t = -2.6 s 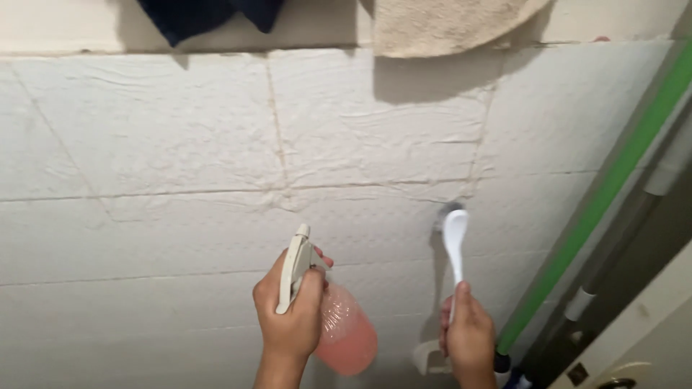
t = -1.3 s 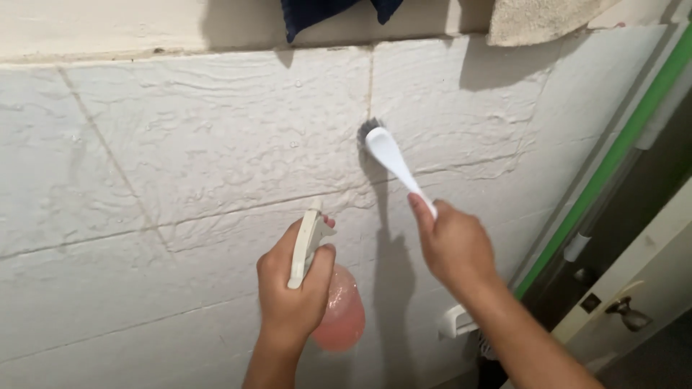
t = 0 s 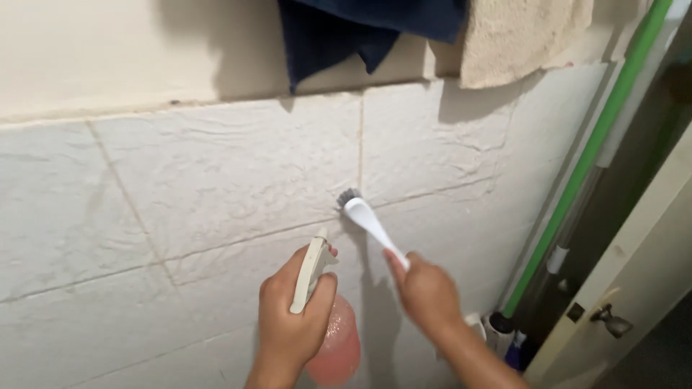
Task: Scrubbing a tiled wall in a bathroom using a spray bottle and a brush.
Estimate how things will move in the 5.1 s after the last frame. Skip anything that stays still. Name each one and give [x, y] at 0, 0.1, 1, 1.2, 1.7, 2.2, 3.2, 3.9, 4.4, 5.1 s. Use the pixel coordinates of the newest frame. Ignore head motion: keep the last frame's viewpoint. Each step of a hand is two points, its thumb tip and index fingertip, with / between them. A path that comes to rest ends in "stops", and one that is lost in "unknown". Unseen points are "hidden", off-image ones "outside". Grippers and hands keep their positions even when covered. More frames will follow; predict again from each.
spray bottle with pink liquid: [329, 322] [336, 322] [424, 290] [445, 275] [449, 267] [415, 280] [319, 322] [357, 318] [365, 315] [332, 343]
white scrub brush: [374, 227] [426, 211] [500, 197] [535, 140] [537, 124] [512, 121] [370, 123] [444, 192] [448, 177] [389, 216]
left hand: [324, 277]/[330, 254] [332, 280]/[337, 256] [415, 248]/[415, 232] [438, 231]/[437, 214] [437, 228]/[434, 211] [404, 239]/[403, 221] [305, 276]/[308, 247] [341, 268]/[351, 257] [350, 265]/[355, 248] [317, 301]/[322, 278]
right hand: [399, 250]/[413, 269] [439, 236]/[448, 257] [508, 217]/[510, 244] [542, 163]/[536, 200] [539, 146]/[535, 188] [509, 142]/[497, 183] [380, 160]/[385, 199] [450, 214]/[449, 250] [448, 206]/[437, 247] [401, 243]/[410, 259]

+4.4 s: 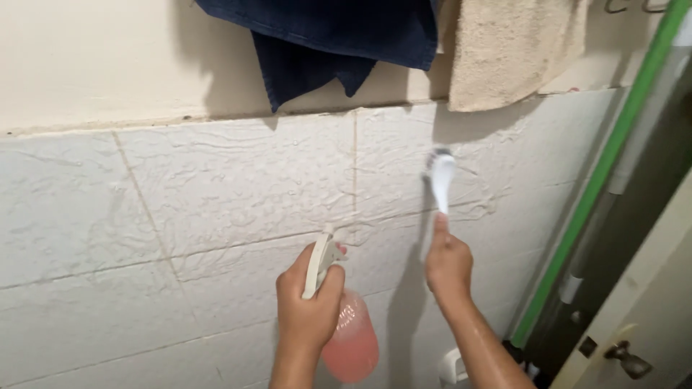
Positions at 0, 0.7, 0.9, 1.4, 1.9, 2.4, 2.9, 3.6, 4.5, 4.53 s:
spray bottle with pink liquid: [344, 316] [311, 339] [309, 346] [344, 347] [436, 318] [498, 309] [530, 301] [560, 269] [562, 211] [563, 211]
white scrub brush: [442, 189] [384, 224] [468, 224] [448, 232] [450, 238] [486, 224] [540, 241] [576, 228] [588, 146] [592, 141]
cream door with metal knob: [649, 313] [649, 313] [649, 313] [649, 313] [649, 313] [649, 313] outside outside outside outside
left hand: [333, 268]/[340, 252] [301, 299]/[307, 278] [298, 307]/[305, 282] [333, 310]/[338, 287] [423, 284]/[422, 263] [479, 279]/[472, 259] [515, 269]/[507, 252] [552, 234]/[546, 219] [565, 159]/[563, 160] [567, 158]/[564, 159]
right hand: [440, 217]/[429, 257] [393, 250]/[403, 267] [470, 243]/[454, 282] [444, 258]/[445, 293] [460, 264]/[463, 285] [503, 241]/[509, 268] [559, 258]/[582, 277] [592, 247]/[612, 282] [602, 169]/[592, 195] [600, 167]/[589, 191]

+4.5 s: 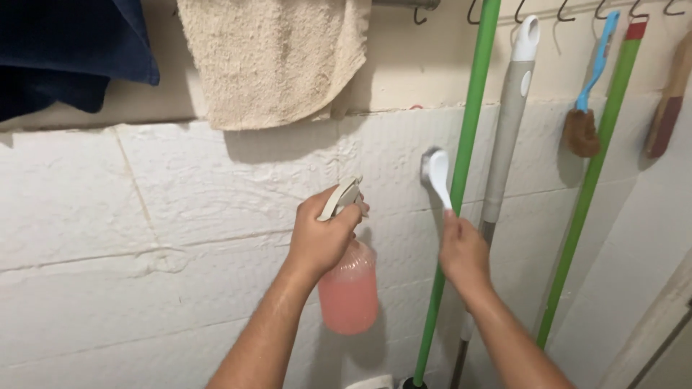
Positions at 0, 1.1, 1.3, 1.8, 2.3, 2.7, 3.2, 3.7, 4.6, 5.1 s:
spray bottle with pink liquid: [347, 269] [276, 268] [267, 262] [241, 275] [251, 273] [254, 289] [283, 311] [315, 294] [331, 302] [302, 311]
white scrub brush: [441, 186] [422, 138] [349, 168] [374, 138] [343, 154] [388, 160] [372, 211] [390, 227] [369, 219] [376, 235]
left hand: [352, 210]/[361, 209] [288, 212]/[301, 206] [280, 211]/[293, 201] [261, 220]/[275, 210] [267, 218]/[279, 209] [262, 238]/[277, 229] [292, 265]/[305, 253] [323, 245]/[334, 240] [332, 255]/[342, 241] [300, 273]/[309, 254]
right hand: [444, 215]/[441, 240] [415, 160]/[415, 193] [367, 191]/[375, 220] [376, 166]/[375, 204] [342, 183]/[349, 210] [379, 189]/[382, 219] [372, 240]/[378, 263] [394, 254]/[397, 275] [382, 256]/[382, 265] [377, 268]/[373, 283]

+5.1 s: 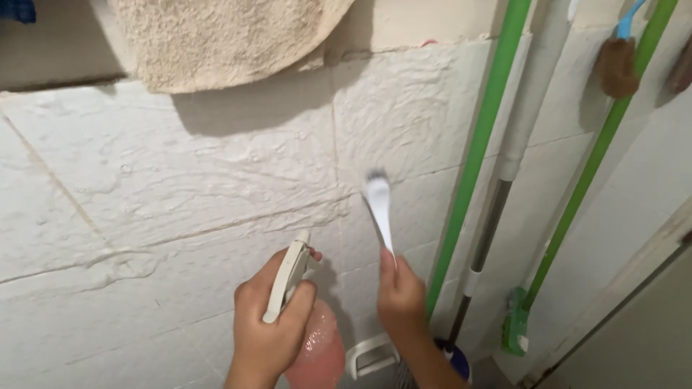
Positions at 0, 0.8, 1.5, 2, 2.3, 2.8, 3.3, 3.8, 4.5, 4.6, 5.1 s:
spray bottle with pink liquid: [313, 331] [299, 322] [369, 310] [416, 315] [438, 335] [444, 335] [404, 322] [368, 295] [374, 249] [374, 249] [407, 230]
white scrub brush: [382, 216] [366, 223] [433, 205] [421, 239] [427, 265] [459, 274] [447, 252] [439, 169] [441, 150] [452, 121] [492, 130]
left hand: [304, 284]/[311, 257] [290, 277]/[293, 252] [351, 273]/[351, 248] [403, 279]/[412, 261] [433, 301]/[442, 285] [420, 304]/[430, 280] [382, 280]/[395, 265] [364, 239]/[376, 222] [372, 197]/[387, 184] [374, 198]/[388, 185] [420, 180]/[435, 170]
right hand: [386, 255]/[382, 270] [399, 265]/[388, 264] [435, 239]/[428, 256] [451, 270]/[452, 281] [461, 295]/[453, 296] [483, 317]/[474, 315] [456, 291]/[450, 303] [444, 207]/[440, 217] [433, 186]/[439, 198] [446, 158]/[446, 166] [487, 177]/[494, 194]

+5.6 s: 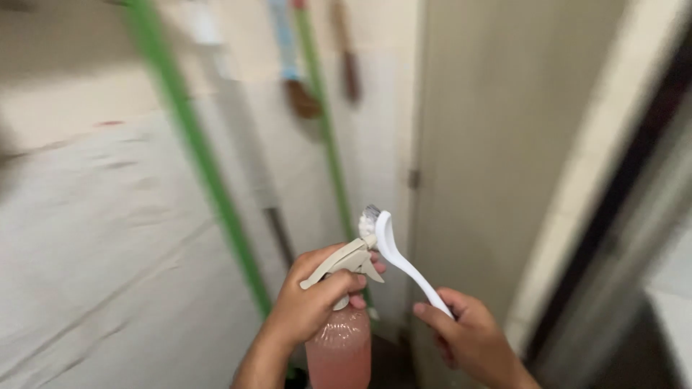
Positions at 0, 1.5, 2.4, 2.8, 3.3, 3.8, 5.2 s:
spray bottle with pink liquid: [339, 331] outside outside hidden hidden hidden hidden
white scrub brush: [401, 260] outside outside hidden hidden hidden hidden
green-handled string mop with red cap: [211, 184] [211, 184] [211, 184] [211, 184] [212, 193] [184, 186] [277, 367]
grey-handled spin mop with blue head: [268, 207] [268, 207] [268, 207] [268, 207] [268, 207] [250, 209] [302, 355]
left hand: [356, 277]/[376, 253] outside [612, 378]/[604, 351] [381, 231]/[376, 215] [217, 162]/[181, 153] [195, 171]/[179, 178] [290, 365]/[280, 374]
right hand: [417, 305]/[424, 318] outside outside [389, 231]/[402, 232] [256, 179]/[272, 155] [215, 166]/[238, 154] [294, 358]/[297, 345]

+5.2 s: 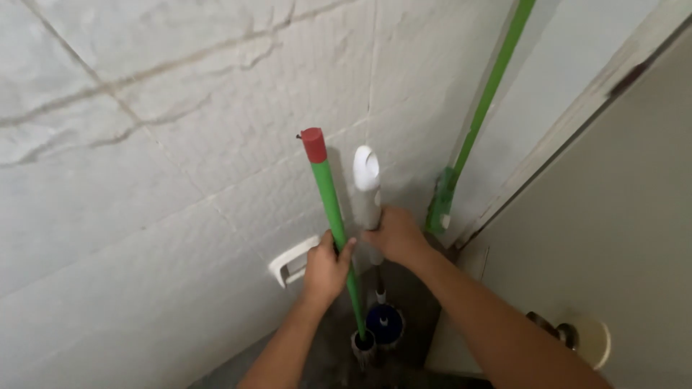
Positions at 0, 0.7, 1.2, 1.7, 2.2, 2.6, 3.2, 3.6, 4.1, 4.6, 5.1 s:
green-handled string mop with red cap: [341, 243] [299, 272] [297, 279] [293, 275] [293, 260] stops
grey-handled spin mop with blue head: [374, 243] [336, 249] [330, 249] [319, 254] [325, 254] stops
lime green floor brush with red cap: [487, 97] [487, 97] [487, 97] [487, 97] [487, 97] [487, 97] outside outside outside [599, 19] [476, 189]
left hand: [354, 240]/[339, 242] [310, 268]/[301, 271] [307, 273]/[289, 271] [303, 281]/[269, 267] [349, 276]/[325, 279] [412, 174]/[382, 157] outside outside outside [547, 9]/outside [446, 168]/[426, 151]
right hand: [361, 236]/[368, 223] [317, 240]/[327, 227] [312, 248]/[328, 228] [302, 259]/[323, 225] [353, 241]/[359, 234] [417, 125]/[432, 139] [528, 6]/outside outside outside [549, 42]/[562, 37] [455, 196]/[466, 191]

